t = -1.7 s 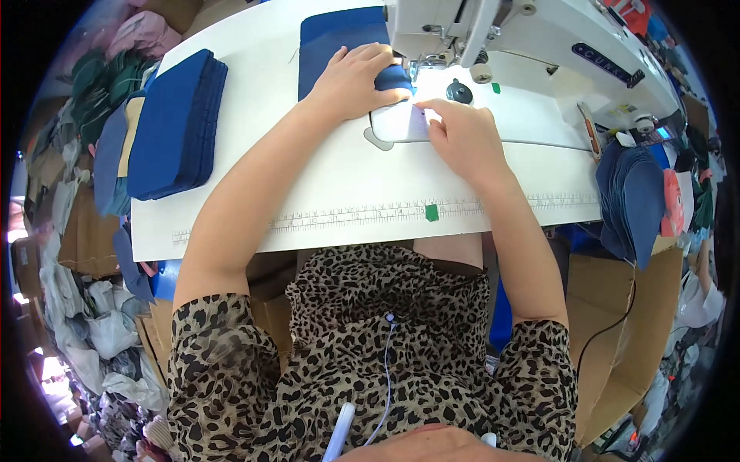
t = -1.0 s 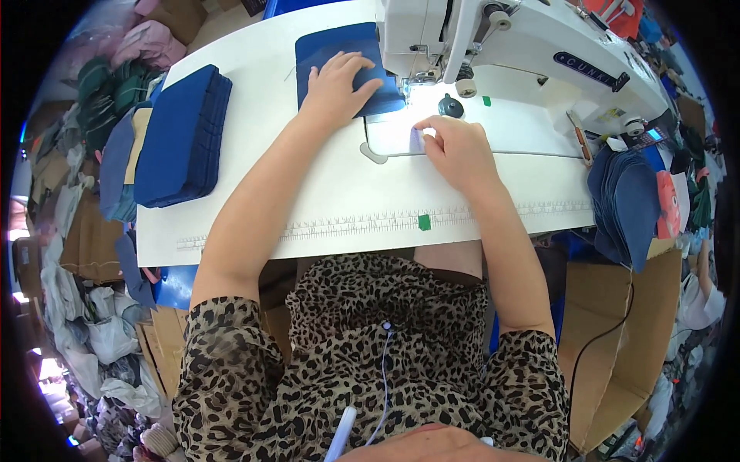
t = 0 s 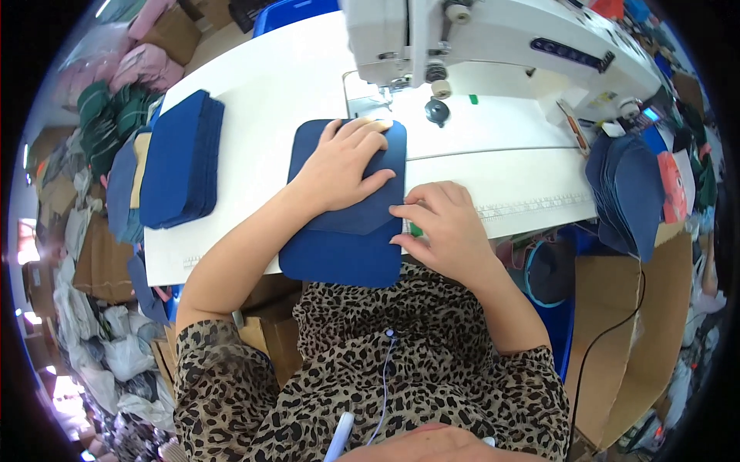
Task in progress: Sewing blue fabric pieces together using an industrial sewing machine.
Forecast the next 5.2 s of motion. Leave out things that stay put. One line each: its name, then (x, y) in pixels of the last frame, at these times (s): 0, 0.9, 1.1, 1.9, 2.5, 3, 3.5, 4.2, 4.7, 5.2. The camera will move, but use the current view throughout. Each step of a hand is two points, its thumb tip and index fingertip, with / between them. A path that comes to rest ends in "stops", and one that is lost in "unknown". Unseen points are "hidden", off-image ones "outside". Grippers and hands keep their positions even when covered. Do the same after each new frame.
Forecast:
blue fabric panel with pocket flap: (346, 203) (345, 202) (345, 204) (349, 203) (350, 200) (352, 201) (352, 200) (348, 200) (354, 199) (356, 191)
left hand: (377, 172)/(385, 142) (370, 164)/(387, 131) (376, 169)/(387, 135) (355, 147)/(375, 128) (367, 156)/(386, 133) (370, 169)/(392, 135) (357, 158)/(363, 125) (378, 173)/(385, 128) (387, 177)/(391, 131) (391, 166)/(391, 117)
right hand: (401, 238)/(401, 212) (397, 241)/(395, 204) (400, 243)/(398, 199) (391, 211)/(399, 165) (385, 210)/(396, 164) (389, 219)/(395, 176) (396, 233)/(402, 200) (397, 232)/(400, 197) (403, 230)/(406, 193) (407, 215)/(409, 180)

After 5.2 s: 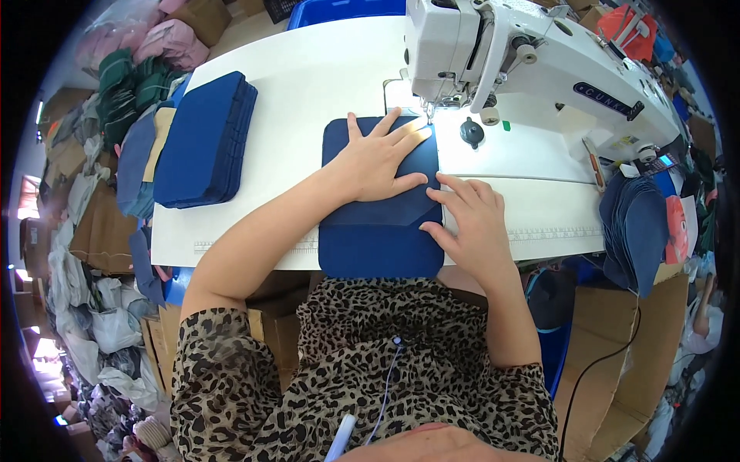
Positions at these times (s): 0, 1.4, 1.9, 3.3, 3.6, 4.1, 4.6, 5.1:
blue fabric panel with pocket flap: (380, 198) (382, 188) (378, 165) (365, 142) (309, 136) (304, 136) (371, 196) (392, 208)
left hand: (417, 178)/(422, 131) (408, 197)/(421, 169) (407, 178)/(420, 155) (388, 145)/(385, 128) (335, 151)/(341, 148) (340, 144)/(348, 144) (384, 210)/(388, 178) (407, 227)/(403, 210)
right hand: (428, 228)/(434, 194) (436, 214)/(442, 179) (441, 194)/(435, 172) (439, 170)/(439, 161) (445, 171)/(445, 165) (440, 166)/(441, 160) (439, 159)/(449, 155) (435, 169)/(440, 152)

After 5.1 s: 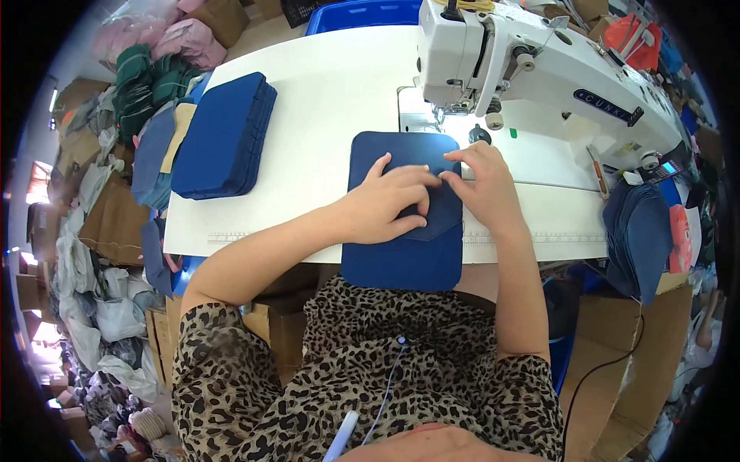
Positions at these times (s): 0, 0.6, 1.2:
left hand: (417, 230)/(414, 213) (437, 210)/(436, 155) (439, 208)/(438, 154)
right hand: (446, 175)/(451, 158) (458, 172)/(467, 149) (462, 174)/(472, 151)

